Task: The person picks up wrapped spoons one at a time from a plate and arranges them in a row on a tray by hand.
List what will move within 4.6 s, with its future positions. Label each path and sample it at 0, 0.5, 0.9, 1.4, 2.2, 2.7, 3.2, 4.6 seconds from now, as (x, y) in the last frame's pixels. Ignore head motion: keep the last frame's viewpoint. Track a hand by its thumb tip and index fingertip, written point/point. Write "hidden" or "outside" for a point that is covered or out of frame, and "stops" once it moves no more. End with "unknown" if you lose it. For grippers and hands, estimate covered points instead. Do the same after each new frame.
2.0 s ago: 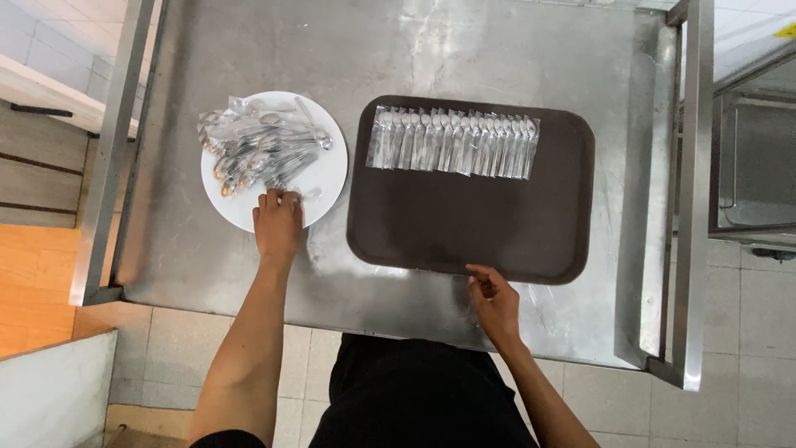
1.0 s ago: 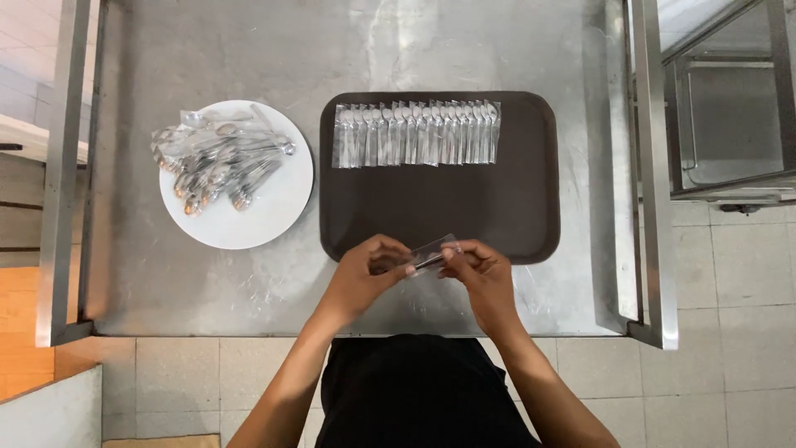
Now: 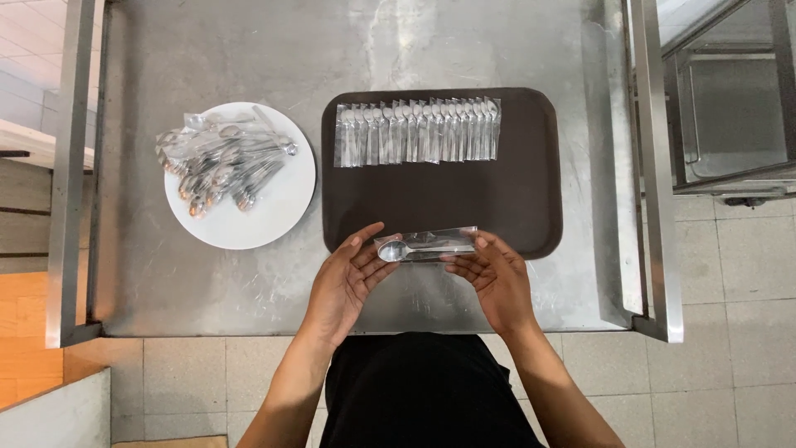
left hand: (357, 239)/(381, 225) (369, 250)/(383, 228) (376, 264)/(384, 234) (385, 268)/(389, 238) (360, 244)/(381, 253) (359, 245)/(383, 249) (374, 249)/(391, 240) (388, 251)/(396, 233)
right hand: (480, 242)/(464, 230) (475, 246)/(465, 237) (469, 250)/(459, 236) (458, 268)/(459, 234) (483, 241)/(461, 231) (478, 244)/(460, 230) (454, 257)/(456, 251) (469, 236)/(478, 207)

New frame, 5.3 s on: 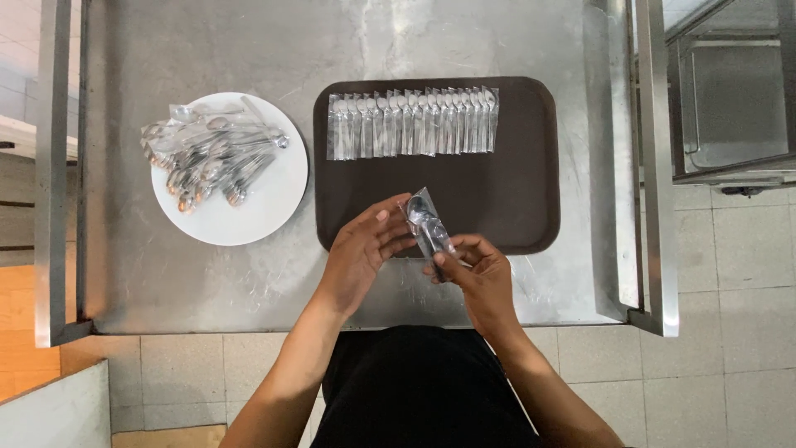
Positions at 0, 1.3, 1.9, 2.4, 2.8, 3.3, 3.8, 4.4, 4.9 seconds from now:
plastic-wrapped metal spoon: (430, 233) (426, 239) (422, 237) (418, 238) (423, 231) (418, 231) (414, 229) stops
left hand: (386, 212)/(409, 198) (385, 212)/(403, 188) (410, 234)/(400, 183) (412, 227)/(407, 188) (402, 217)/(409, 189) (389, 209)/(403, 187) (380, 207)/(396, 185) (386, 210)/(399, 186) (387, 208)/(397, 183)
right hand: (434, 256)/(444, 242) (451, 237)/(428, 244) (438, 253)/(427, 255) (425, 262)/(433, 255) (422, 261)/(436, 238) (441, 248)/(430, 245) (448, 246)/(429, 246) (445, 251)/(430, 246) (419, 275)/(420, 251)

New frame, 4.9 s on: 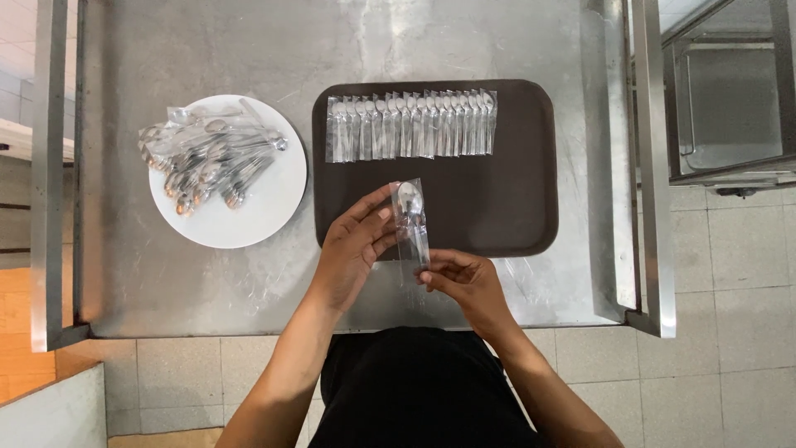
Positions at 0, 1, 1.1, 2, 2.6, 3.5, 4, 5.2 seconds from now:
plastic-wrapped metal spoon: (412, 233) (419, 210) (420, 209) (429, 203) (485, 162) (495, 123) stops
left hand: (388, 212)/(397, 187) (398, 304)/(398, 299) (392, 309)/(397, 305) (379, 306)/(390, 303) (380, 306)/(389, 303) (377, 308)/(388, 306) stops
right hand: (420, 278)/(420, 254) (425, 256)/(424, 237) (426, 254)/(425, 237) (432, 246)/(433, 230) (490, 192)/(490, 180) (503, 149)/(500, 141) (499, 149)/(497, 142) (506, 154)/(508, 147)

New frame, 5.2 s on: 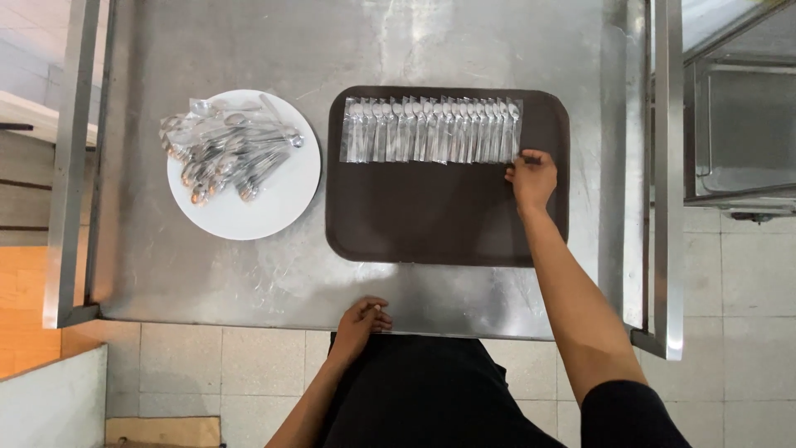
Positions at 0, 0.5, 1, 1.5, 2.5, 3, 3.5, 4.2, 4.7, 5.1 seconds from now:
plastic-wrapped metal spoon: hidden hidden (271, 139) (271, 139) (304, 142) (301, 134) (374, 197) (388, 239) stops
left hand: (378, 308)/(389, 305) (319, 234)/(322, 236) (244, 171)/(228, 141) (254, 178)/(247, 153) (318, 156)/(330, 134) (322, 144)/(323, 142) (357, 190)/(362, 191) (349, 238)/(361, 236) (337, 237)/(364, 233) (336, 237)/(361, 232)
right hand: (520, 162)/(522, 155) (468, 255)/(464, 243) (418, 293)/(411, 284) (416, 283)/(409, 273) (410, 281)/(401, 273) (405, 278)/(397, 271) (434, 230)/(422, 220) (429, 235)/(427, 227) (454, 241)/(438, 225) (455, 240)/(438, 224)

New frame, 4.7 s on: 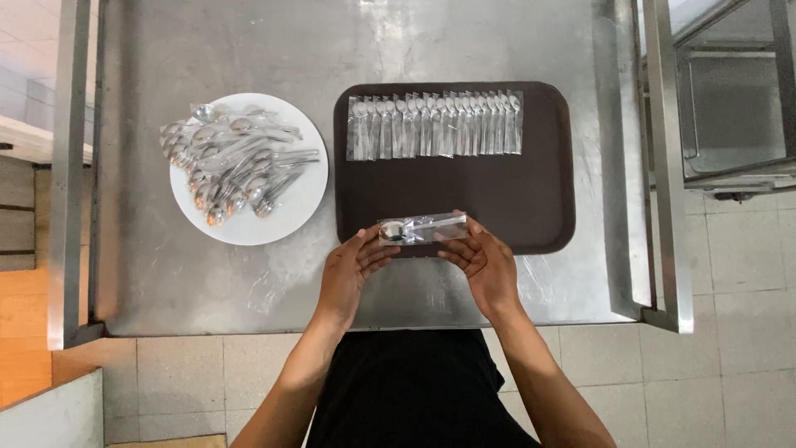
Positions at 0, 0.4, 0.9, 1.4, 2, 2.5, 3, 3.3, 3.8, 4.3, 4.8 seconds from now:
plastic-wrapped metal spoon: (424, 229) (422, 232) (432, 230) (432, 229) (436, 220) (435, 220) (432, 213) (435, 218) (433, 227) stops
left hand: (360, 231)/(383, 227) (360, 232)/(381, 226) (391, 235)/(395, 224) (375, 229)/(395, 224) (371, 223)/(392, 213) (370, 220)/(393, 214) (378, 201)/(401, 194) (398, 195)/(417, 183) (400, 200)/(417, 190) (402, 201)/(416, 188) (421, 226)/(411, 188)
right hand: (475, 229)/(456, 215) (476, 229)/(457, 214) (466, 232)/(464, 225) (478, 223)/(461, 219) (482, 218)/(477, 195) (476, 219)/(476, 194) (450, 237)/(455, 217) (433, 253)/(444, 228) (451, 244)/(444, 238) (456, 241)/(442, 244) (440, 246)/(429, 247)

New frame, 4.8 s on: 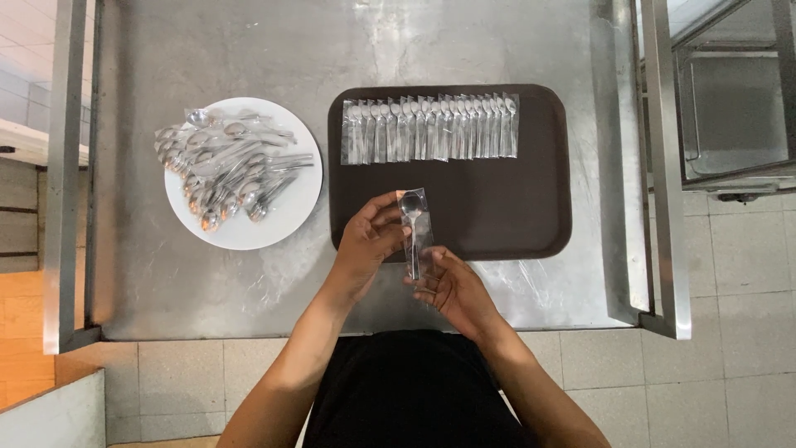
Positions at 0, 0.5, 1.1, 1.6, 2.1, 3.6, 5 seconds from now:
plastic-wrapped metal spoon: (417, 234) (415, 235) (414, 231) (413, 230) (410, 228) (423, 215) (519, 126)
left hand: (411, 233)/(403, 195) (414, 234)/(408, 204) (404, 223)/(411, 210) (404, 218)/(410, 204) (400, 215)/(409, 201) (357, 310)/(363, 299) (355, 309)/(363, 299)
right hand: (432, 253)/(421, 254) (420, 262)/(421, 255) (421, 260)/(427, 251) (443, 247)/(427, 251) (418, 269)/(421, 254) (429, 261)/(432, 246) (527, 148)/(526, 143)

